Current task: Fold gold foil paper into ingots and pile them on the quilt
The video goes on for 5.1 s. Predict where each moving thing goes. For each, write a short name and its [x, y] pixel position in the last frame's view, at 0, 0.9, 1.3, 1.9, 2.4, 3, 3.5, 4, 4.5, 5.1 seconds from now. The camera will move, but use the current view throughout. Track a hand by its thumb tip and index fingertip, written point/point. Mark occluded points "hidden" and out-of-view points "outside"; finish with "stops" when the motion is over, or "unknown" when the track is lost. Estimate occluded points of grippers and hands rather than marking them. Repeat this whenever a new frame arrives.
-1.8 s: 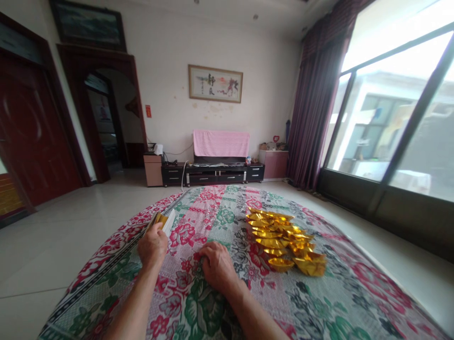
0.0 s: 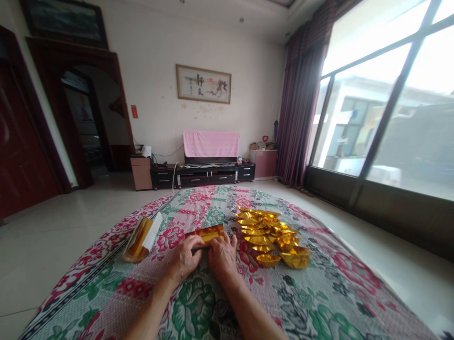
gold foil sheet with white back: [205, 234] [199, 232] [198, 230] [200, 230] [204, 227] [203, 235] [200, 248] stops
left hand: [198, 249]/[205, 244] [193, 238]/[193, 229] [190, 234]/[188, 226] [191, 234]/[188, 225] [192, 233]/[191, 229] [191, 229]/[188, 229] [191, 238]/[192, 232] [194, 241]/[198, 238] [195, 241]/[199, 241] [192, 238]/[196, 236]
right hand: [213, 249]/[207, 245] [214, 238]/[209, 235] [213, 237]/[208, 235] [217, 236]/[213, 233] [222, 231]/[218, 228] [220, 233]/[216, 231] [217, 248]/[213, 231] [217, 241]/[213, 236] [220, 246]/[213, 237] [215, 249]/[208, 236]

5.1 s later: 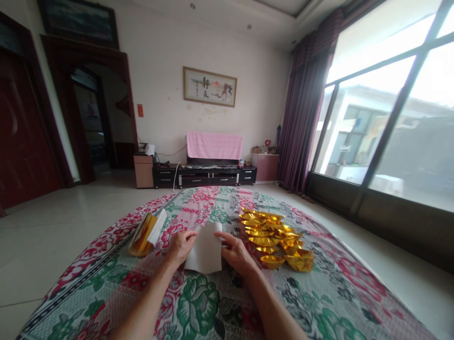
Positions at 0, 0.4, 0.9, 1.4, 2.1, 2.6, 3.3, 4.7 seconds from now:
gold foil sheet with white back: [206, 248] [207, 241] [211, 231] [209, 235] [211, 237] [211, 239] [206, 230] [208, 237]
left hand: [196, 236]/[199, 234] [194, 236]/[198, 232] [198, 239]/[202, 230] [199, 241]/[201, 234] [200, 240]/[201, 236] [203, 243]/[202, 236] [199, 231]/[201, 230] [201, 231]/[203, 229]
right hand: [219, 248]/[213, 234] [221, 243]/[215, 242] [224, 237]/[219, 235] [221, 241]/[218, 235] [213, 248]/[210, 243] [212, 247]/[209, 242] [215, 244]/[210, 239] [222, 236]/[223, 227]

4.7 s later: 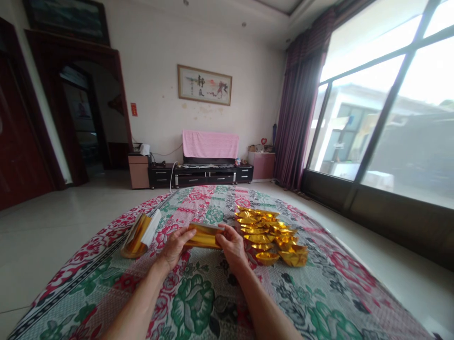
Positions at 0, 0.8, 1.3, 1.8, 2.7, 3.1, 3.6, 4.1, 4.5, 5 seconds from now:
right hand: [217, 234]/[219, 226] [219, 233]/[217, 232] [219, 233]/[217, 234] [220, 232]/[217, 233] [221, 230]/[218, 232] stops

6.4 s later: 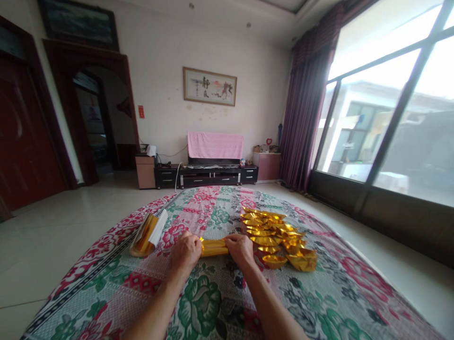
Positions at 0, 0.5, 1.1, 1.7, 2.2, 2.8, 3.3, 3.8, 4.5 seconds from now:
left hand: [197, 239]/[198, 246] [197, 239]/[198, 245] [199, 239]/[199, 236] [201, 239]/[200, 242] [207, 243]/[200, 243] [211, 249]/[202, 244] [211, 249]/[202, 243] [211, 249]/[201, 244] [198, 254]/[199, 243]
right hand: [229, 240]/[223, 240] [229, 242]/[223, 242] [229, 243]/[225, 248] [229, 244]/[228, 240] [227, 245]/[225, 249] [223, 249]/[226, 250] stops

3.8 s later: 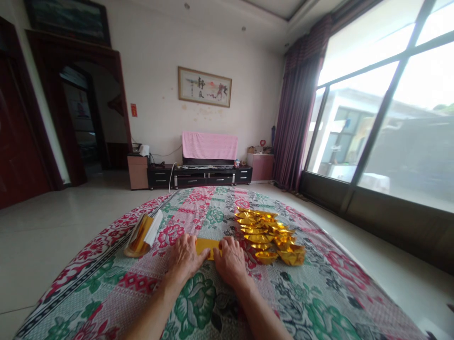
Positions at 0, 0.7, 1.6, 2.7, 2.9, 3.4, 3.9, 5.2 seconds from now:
gold foil sheet with white back: [206, 247] [205, 249] [207, 247] [208, 238] [208, 238] [209, 248] [210, 252] [205, 244]
left hand: [206, 248]/[197, 243] [193, 253]/[194, 242] [197, 242]/[197, 234] [200, 232]/[194, 223] [201, 231]/[202, 229] [204, 235]/[207, 233] [204, 234]/[205, 228] [194, 231]/[193, 227]
right hand: [219, 248]/[220, 248] [219, 251]/[220, 248] [219, 252]/[218, 243] [217, 237]/[215, 231] [215, 237]/[214, 231] [216, 235]/[212, 235] [215, 237]/[211, 239] [215, 244]/[214, 230]

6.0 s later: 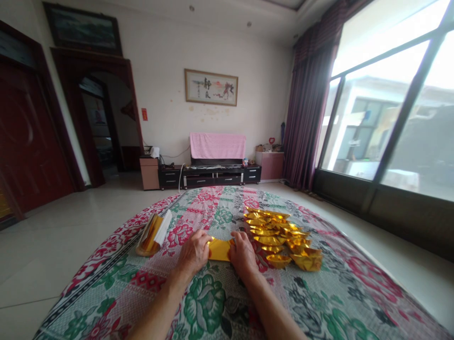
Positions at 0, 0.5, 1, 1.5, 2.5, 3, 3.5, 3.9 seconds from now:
left hand: [206, 244]/[214, 241] [213, 241]/[220, 238] [216, 250]/[218, 255] [215, 250]/[219, 253] [212, 246]/[218, 243] [208, 240]/[212, 237] [209, 243]/[210, 249] [210, 242]/[211, 249]
right hand: [236, 246]/[231, 233] [233, 246]/[229, 233] [233, 246]/[228, 234] [225, 265]/[220, 260] [230, 245]/[225, 243] [230, 240]/[227, 245] [230, 244]/[227, 246] [231, 242]/[229, 248]

